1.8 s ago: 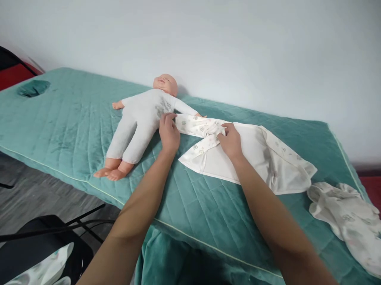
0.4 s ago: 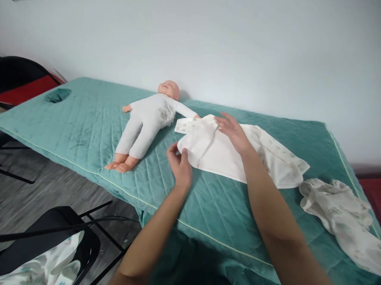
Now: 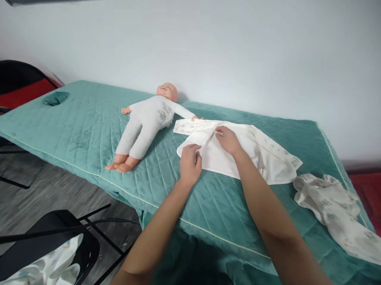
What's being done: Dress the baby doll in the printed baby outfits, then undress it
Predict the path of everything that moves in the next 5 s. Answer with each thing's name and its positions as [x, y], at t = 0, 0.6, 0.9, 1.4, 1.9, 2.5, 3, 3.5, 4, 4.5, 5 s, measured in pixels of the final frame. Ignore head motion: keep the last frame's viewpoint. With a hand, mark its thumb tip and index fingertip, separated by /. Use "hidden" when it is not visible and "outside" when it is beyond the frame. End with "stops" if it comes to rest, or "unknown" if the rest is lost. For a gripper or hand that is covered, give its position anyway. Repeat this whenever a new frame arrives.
baby doll with white cloth body: [150, 116] [150, 116] [150, 116] [150, 116] [150, 116] [150, 116] [150, 116] [148, 108] [234, 127] [236, 136] [237, 138]
white printed baby shirt: [238, 150] [238, 151] [239, 150] [232, 150] [233, 148] [227, 150] [227, 150] [227, 150] [227, 150] [227, 150] [205, 151]
left hand: [197, 154]/[200, 148] [197, 153]/[201, 148] [206, 159]/[213, 154] [218, 135]/[216, 124] [218, 135]/[216, 121] [226, 144]/[222, 136] [135, 117]/[135, 112] [130, 105]/[142, 111] [217, 125]/[220, 124] [215, 126]/[214, 134] [207, 132]/[207, 132]
right hand: [218, 134]/[214, 130] [269, 137]/[273, 130] [270, 134]/[268, 127] [233, 143]/[240, 134] [240, 140]/[255, 127] [234, 143]/[233, 136] [176, 105]/[183, 97] unknown

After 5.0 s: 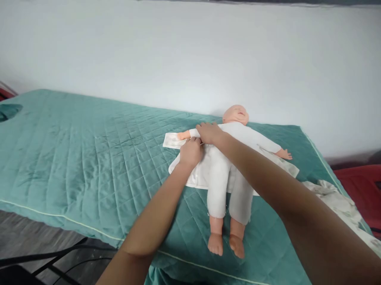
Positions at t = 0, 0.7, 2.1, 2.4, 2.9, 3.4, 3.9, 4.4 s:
baby doll with white cloth body: [233, 149] [245, 154] [240, 150] [228, 150] [231, 152] [232, 153] [228, 157] [219, 149]
white printed baby shirt: [201, 165] [204, 163] [208, 159] [209, 155] [221, 152] [220, 150] [214, 140] [214, 140]
left hand: [201, 145]/[202, 145] [192, 139]/[190, 138] [203, 131]/[201, 138] [222, 121]/[218, 128] [262, 171]/[255, 165] [236, 180]/[231, 172] [251, 131]/[248, 126] [259, 144]/[265, 143]
right hand: [199, 138]/[198, 133] [204, 140]/[211, 137] [260, 139]/[262, 134] [248, 145]/[250, 133] [242, 151]/[245, 133] [242, 148]/[245, 133] [240, 148]/[243, 132] [241, 150]/[234, 135]

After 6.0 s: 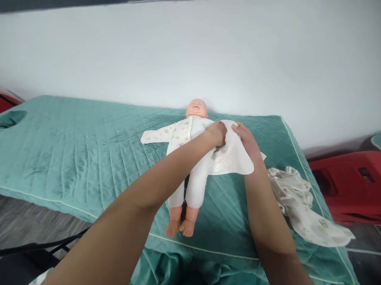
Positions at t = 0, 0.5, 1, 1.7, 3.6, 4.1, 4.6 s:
white printed baby shirt: [229, 149] [189, 147] [186, 145] [185, 145] [136, 166] [84, 197] [84, 197]
white printed baby pants: [299, 203] [299, 203] [299, 203] [299, 203] [299, 203] [299, 203] [291, 198]
right hand: [227, 127]/[228, 128] [196, 145]/[192, 133] [193, 146]/[186, 145] [191, 160]/[188, 143] [228, 158]/[228, 160] [235, 180]/[233, 184] [280, 196]/[293, 190]

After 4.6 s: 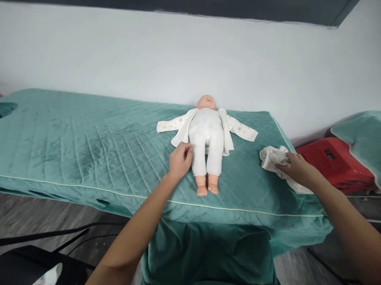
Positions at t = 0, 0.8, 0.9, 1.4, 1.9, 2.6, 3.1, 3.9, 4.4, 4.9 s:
white printed baby pants: [283, 165] [212, 138] [208, 134] hidden [202, 180] [213, 172] [210, 171] [207, 171] [212, 175] [211, 191]
left hand: [190, 150]/[192, 148] [195, 118]/[187, 110] [189, 97]/[179, 92] unknown
right hand: [275, 164]/[283, 159] [225, 138]/[226, 112] [224, 135]/[223, 101] unknown

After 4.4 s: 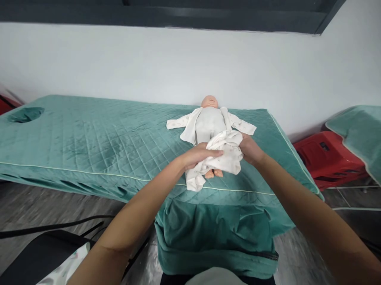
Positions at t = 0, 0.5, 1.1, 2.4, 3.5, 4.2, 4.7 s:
white printed baby pants: [217, 157] [216, 173] [219, 176] [216, 172] [217, 150] [215, 148] [208, 150]
left hand: [225, 153]/[224, 155] [219, 163]/[218, 165] [217, 165]/[215, 165] [226, 163]/[225, 160] [217, 140]/[220, 140] [216, 136]/[216, 133] [208, 139]/[204, 137]
right hand: [225, 143]/[223, 139] [220, 172]/[219, 170] [223, 175]/[221, 175] [230, 164]/[231, 160] [230, 139]/[231, 140] [227, 135]/[229, 133] [205, 142]/[210, 140]

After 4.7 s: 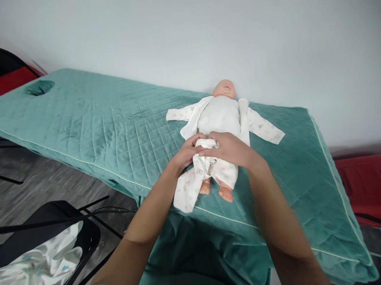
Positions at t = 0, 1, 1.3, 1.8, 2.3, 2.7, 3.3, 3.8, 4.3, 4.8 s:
white printed baby pants: [205, 165] [204, 165] [206, 164] [207, 163] [209, 162] [207, 164] [212, 179] [217, 189] [208, 187] [207, 183]
left hand: [208, 149]/[205, 143] [208, 147]/[208, 143] [207, 148]/[211, 144] [206, 144]/[209, 141] [210, 155]/[213, 148] [205, 146]/[208, 144] [208, 171]/[209, 175] [209, 206]/[209, 197] [190, 193]/[189, 189] [190, 174]/[191, 172]
right hand: [202, 155]/[210, 150] [206, 151]/[213, 145] [216, 143]/[221, 142] [210, 146]/[214, 142] [213, 144]/[213, 141] [205, 156]/[201, 148] [209, 158]/[208, 156] [215, 162]/[212, 164] [209, 169]/[211, 167] [208, 167]/[210, 167]

